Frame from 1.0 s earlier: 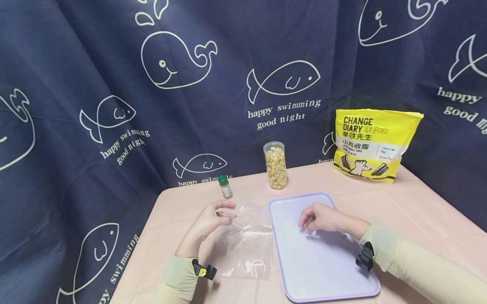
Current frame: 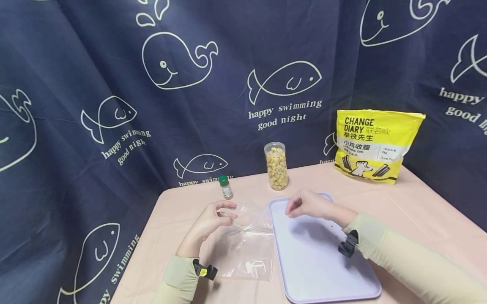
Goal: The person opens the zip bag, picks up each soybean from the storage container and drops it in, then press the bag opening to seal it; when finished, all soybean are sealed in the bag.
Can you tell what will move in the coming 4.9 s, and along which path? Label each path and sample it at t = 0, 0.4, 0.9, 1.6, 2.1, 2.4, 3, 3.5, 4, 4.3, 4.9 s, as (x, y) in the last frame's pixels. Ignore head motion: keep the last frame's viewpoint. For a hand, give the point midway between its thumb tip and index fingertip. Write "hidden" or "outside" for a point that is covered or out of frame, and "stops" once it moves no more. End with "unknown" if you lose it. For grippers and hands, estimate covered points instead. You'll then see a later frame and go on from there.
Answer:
soybean: (288, 215) (253, 204) hidden hidden hidden hidden hidden hidden hidden hidden hidden
soybean: hidden hidden hidden (321, 223) (321, 223) (322, 225) (295, 198) (248, 208) hidden hidden hidden
right hand: (292, 217) (259, 205) (263, 200) (322, 211) (327, 227) (328, 227) (299, 199) (255, 210) (275, 194) (310, 186) (333, 208)

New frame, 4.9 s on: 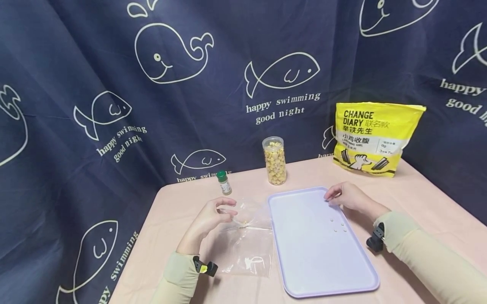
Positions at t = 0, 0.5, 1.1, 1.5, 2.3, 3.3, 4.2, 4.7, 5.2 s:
soybean: (327, 201) (327, 201) (273, 189) (246, 205) hidden hidden hidden hidden hidden
soybean: (332, 220) (332, 220) hidden hidden hidden (331, 220) (280, 194) (246, 204) hidden
right hand: (332, 202) (331, 201) (280, 190) (252, 206) (303, 183) (336, 221) (285, 194) (252, 204) (272, 191)

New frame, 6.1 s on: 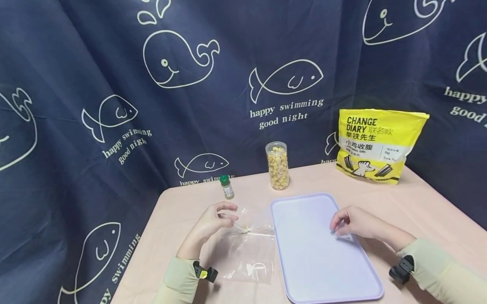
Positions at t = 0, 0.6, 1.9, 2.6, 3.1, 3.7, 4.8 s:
soybean: (337, 237) (334, 236) (254, 206) hidden hidden hidden hidden
soybean: hidden hidden hidden hidden (342, 226) (327, 213) (250, 210)
right hand: (339, 234) (338, 237) (261, 206) (333, 209) (348, 230) (333, 215) (257, 210)

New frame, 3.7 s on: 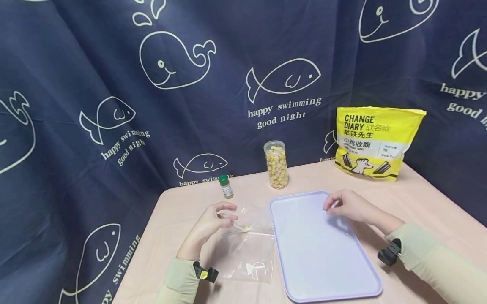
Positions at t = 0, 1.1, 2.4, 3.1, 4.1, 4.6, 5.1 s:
soybean: (326, 211) (248, 209) hidden hidden hidden hidden hidden
soybean: (348, 236) (348, 236) (348, 236) (344, 235) (264, 206) (248, 208) hidden
right hand: (331, 213) (255, 210) (348, 234) (350, 238) (269, 208) (254, 208) (262, 203)

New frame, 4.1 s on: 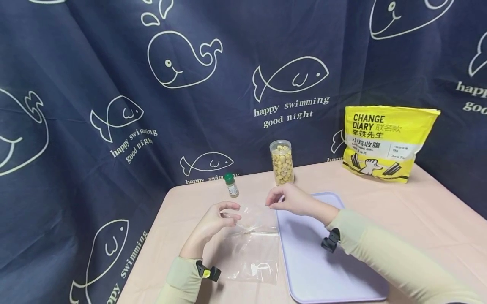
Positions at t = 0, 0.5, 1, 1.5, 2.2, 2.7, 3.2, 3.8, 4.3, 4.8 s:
soybean: (269, 206) (253, 208) hidden hidden hidden hidden hidden hidden hidden hidden
left hand: (241, 216) (241, 216) (239, 216) (239, 214) (231, 205) (228, 205) (228, 202) (263, 197) (264, 199) (254, 203)
right hand: (274, 208) (258, 208) (267, 203) (269, 209) (273, 200) (275, 199) (274, 200) (266, 201) stops

